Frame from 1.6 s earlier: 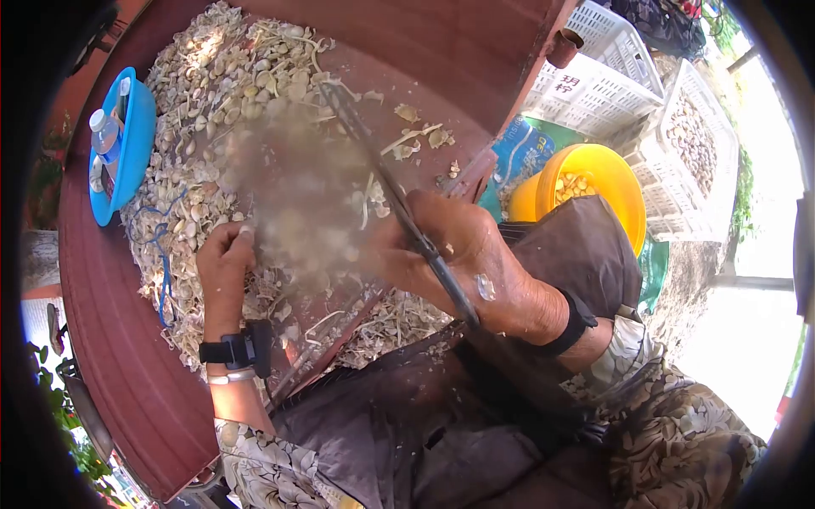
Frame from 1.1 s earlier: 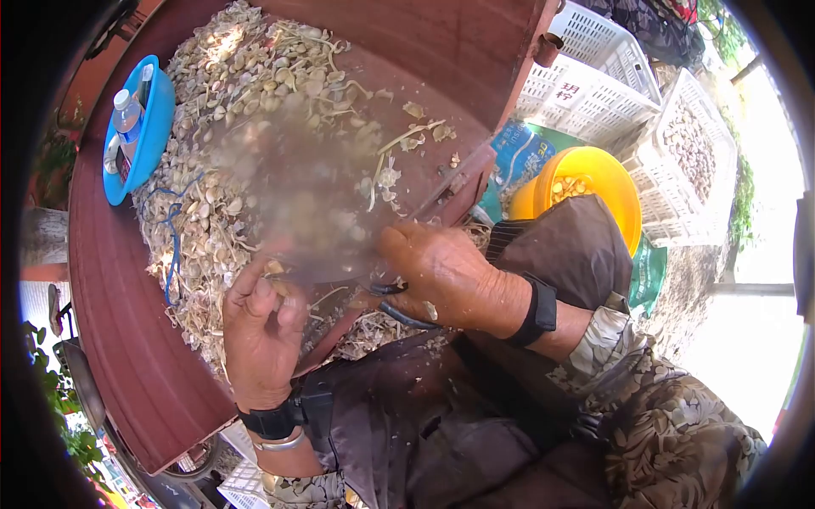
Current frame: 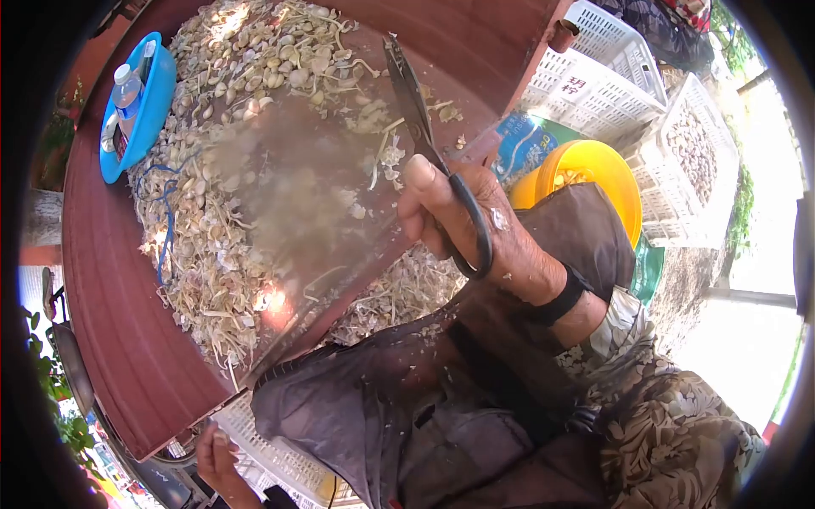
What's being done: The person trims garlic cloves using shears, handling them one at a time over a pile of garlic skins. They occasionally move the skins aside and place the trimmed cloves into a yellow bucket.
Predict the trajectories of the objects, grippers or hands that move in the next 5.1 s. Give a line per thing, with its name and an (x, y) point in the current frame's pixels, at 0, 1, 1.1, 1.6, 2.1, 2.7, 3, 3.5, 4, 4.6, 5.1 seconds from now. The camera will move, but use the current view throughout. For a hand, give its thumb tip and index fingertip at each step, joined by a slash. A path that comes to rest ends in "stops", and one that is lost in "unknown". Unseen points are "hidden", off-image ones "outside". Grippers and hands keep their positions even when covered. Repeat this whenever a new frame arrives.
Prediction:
black-handled metal shears: (430, 155) (403, 185) (404, 183) (405, 184) (409, 177) (382, 206) (371, 226) (372, 229) (397, 183) (410, 185) (405, 183)
garlic clove: hidden hidden hidden hidden hidden (258, 174) (295, 183) (298, 199) hidden hidden hidden
left hand: (208, 432)/(208, 418) (289, 182)/(293, 162) (305, 172)/(306, 155) (265, 147)/(270, 135) (239, 174)/(237, 161) (246, 168)/(255, 159) (286, 198)/(285, 176) (287, 211)/(285, 197) (221, 454)/(208, 444) (307, 199)/(304, 194) (357, 246)/(356, 233)
right hand: (410, 166)/(410, 229) (382, 224)/(424, 218) (382, 222)/(424, 218) (391, 220)/(424, 208) (393, 220)/(431, 206) (386, 242)/(422, 215) (386, 254)/(420, 209) (379, 258)/(407, 250) (372, 218)/(411, 237) (385, 212)/(425, 214) (392, 238)/(397, 252)

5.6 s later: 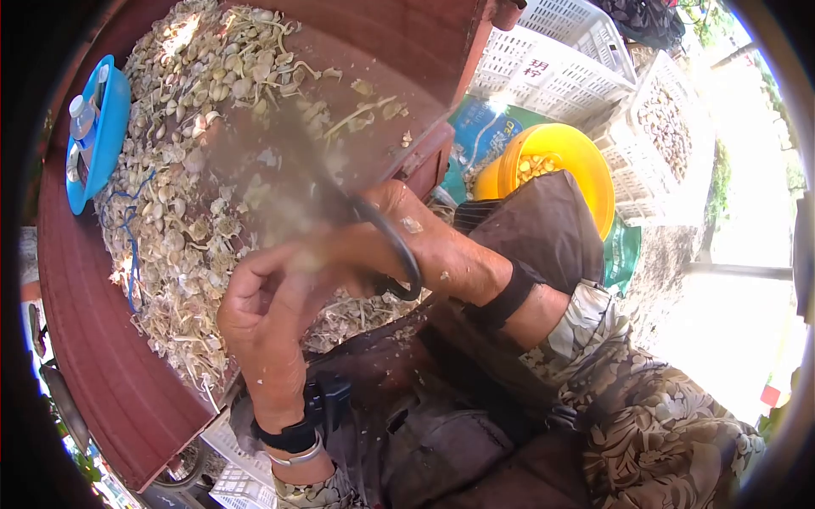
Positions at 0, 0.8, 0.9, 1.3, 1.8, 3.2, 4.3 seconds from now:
black-handled metal shears: (339, 197) (350, 240) (303, 261) (360, 164) (373, 159) (337, 184) (356, 168)
left hand: (303, 267)/(299, 253) (217, 449)/(214, 437) (224, 463)/(213, 451) (250, 208)/(254, 196) (260, 141)/(267, 146) (195, 234)/(191, 222) (204, 301)/(190, 272)
right hand: (327, 249)/(342, 263) (351, 267)/(364, 245) (352, 278)/(353, 252) (361, 207)/(374, 197) (364, 197)/(380, 183) (328, 232)/(343, 222) (339, 210)/(348, 213)

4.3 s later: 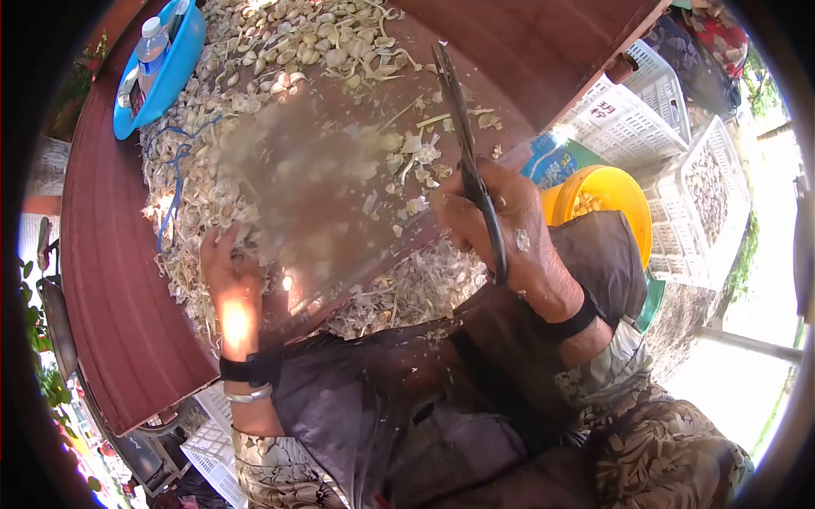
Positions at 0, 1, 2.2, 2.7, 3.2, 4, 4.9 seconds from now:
black-handled metal shears: (469, 165) (447, 171) (365, 240) (381, 246) (376, 247) (432, 205) (388, 229)
garlic clove: hidden hidden (271, 194) (312, 200) (305, 204) hidden hidden
heap of loose garlic skins: (223, 261) (206, 239) (220, 302) stops
left hand: (251, 257)/(244, 224) (233, 205)/(238, 193) (274, 203)/(264, 175) (299, 218)/(295, 187) (298, 233)/(302, 209) (216, 457)/(212, 453) (254, 340)/(258, 337)
right hand: (446, 200)/(448, 205) (425, 211)/(438, 211) (382, 277)/(423, 241) (399, 278)/(437, 247) (390, 276)/(407, 313) (434, 184)/(411, 249) (361, 268)/(391, 293)

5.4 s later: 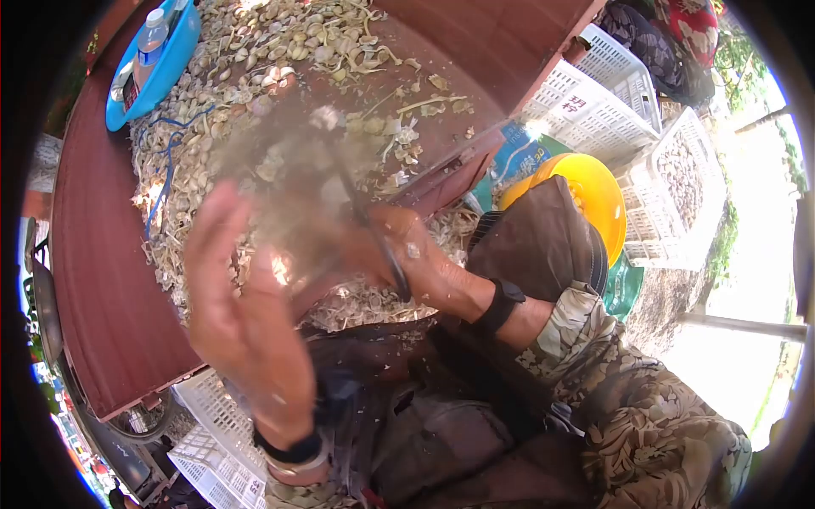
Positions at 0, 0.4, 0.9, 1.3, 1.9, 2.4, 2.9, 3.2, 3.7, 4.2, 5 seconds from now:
black-handled metal shears: (354, 204) (398, 157) (409, 153) (414, 152) (406, 148) (403, 150) (395, 148) (393, 154) (451, 187) (675, 200) (399, 296)
peeled garlic clove: hidden hidden hidden hidden hidden hidden hidden (166, 247) (439, 302) hidden hidden
garlic clove: hidden hidden hidden hidden hidden hidden hidden hidden hidden (282, 199) (361, 351)
heap of loose garlic skins: (229, 261) (248, 223) (327, 173) (338, 176) (336, 168) stops
left hand: (272, 255)/(252, 210) (288, 257)/(274, 221) (317, 191)/(313, 168) (318, 231)/(315, 220) (216, 231)/(205, 211) (233, 256)/(236, 234) (172, 245)/(169, 237) (168, 251)/(169, 245) (360, 276)/(351, 268) (278, 202)/(275, 192) (372, 351)/(362, 348)
right hand: (344, 231)/(358, 255) (382, 183)/(386, 224) (390, 177)/(397, 218) (396, 177)/(402, 214) (381, 175)/(392, 213) (375, 184)/(389, 214) (370, 180)/(387, 210) (368, 185)/(383, 214) (408, 259)/(419, 278) (654, 201)/(656, 203) (375, 337)/(388, 338)

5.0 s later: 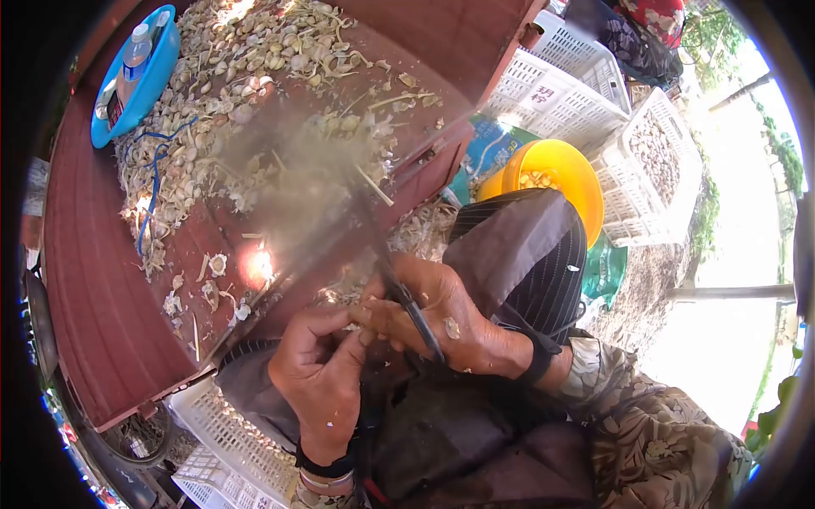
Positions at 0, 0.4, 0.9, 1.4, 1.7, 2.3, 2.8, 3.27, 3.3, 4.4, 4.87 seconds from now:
black-handled metal shears: (386, 265) (649, 150) (566, 192) (424, 151) (399, 98) (423, 111) (343, 135) (332, 121) (330, 118) (373, 126) (386, 144)
blue string: (157, 163) (157, 163) (157, 163) (157, 163) (157, 163) (157, 163) (157, 163) (157, 163) (157, 163) (161, 130) (190, 147)
heap of loose garlic skins: (318, 165) (318, 165) (318, 165) (318, 165) (318, 165) (322, 148) (293, 163) (281, 169) (283, 174) (344, 277) (344, 277)
left hand: (364, 324)/(354, 321) (295, 243)/(296, 211) (279, 261)/(289, 242) (194, 430)/(180, 416) (256, 218)/(258, 200) (315, 189)/(317, 176) (192, 368)/(178, 353) (215, 215)/(210, 200) (216, 206)/(209, 192) (186, 150)/(178, 137) (198, 202)/(196, 178)
right hand: (366, 304)/(379, 309) (603, 167)/(595, 176) (517, 243)/(525, 253) (392, 194)/(399, 212) (373, 118)/(389, 136) (399, 127)/(408, 131) (343, 148)/(359, 115) (323, 146)/(333, 119) (325, 145)/(334, 117) (355, 154)/(371, 148) (368, 165)/(377, 155)

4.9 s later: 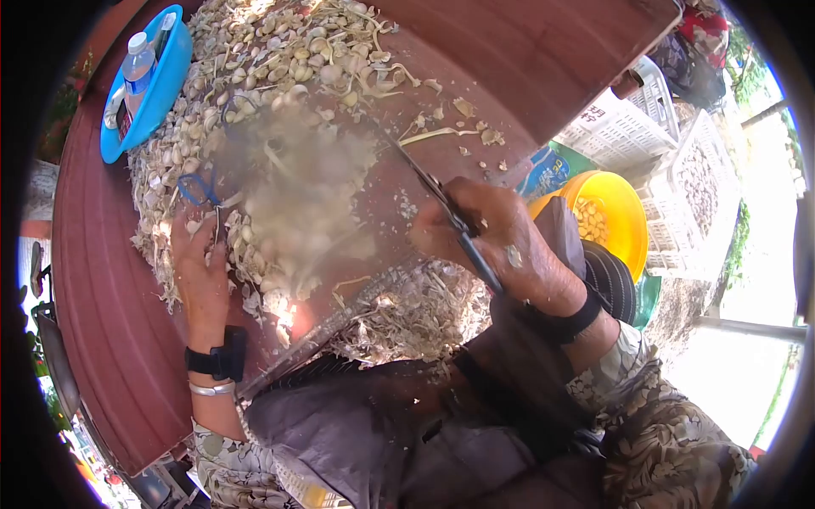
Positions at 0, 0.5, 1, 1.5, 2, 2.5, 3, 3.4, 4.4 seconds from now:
black-handled metal shears: (448, 210) (445, 223) (407, 248) (361, 298) (362, 294) (367, 299) (408, 254) (381, 271) (378, 293)
garlic clove: hidden hidden (348, 256) (268, 269) (285, 273) (287, 268) (214, 469) hidden hidden
left hand: (218, 245)/(214, 217) (293, 235)/(291, 215) (365, 278)/(339, 231) (271, 282)/(263, 245) (284, 290)/(276, 255) (278, 283)/(277, 249) (220, 479)/(195, 461) (208, 382)/(200, 357) (196, 290)/(201, 267)
right hand: (426, 239)/(435, 220) (424, 262)/(435, 225) (370, 264)/(381, 268) (382, 320)/(413, 265) (391, 321)/(413, 281) (365, 333)/(394, 325) (390, 283)/(418, 310) (363, 309)/(400, 320) (370, 336)/(393, 312)

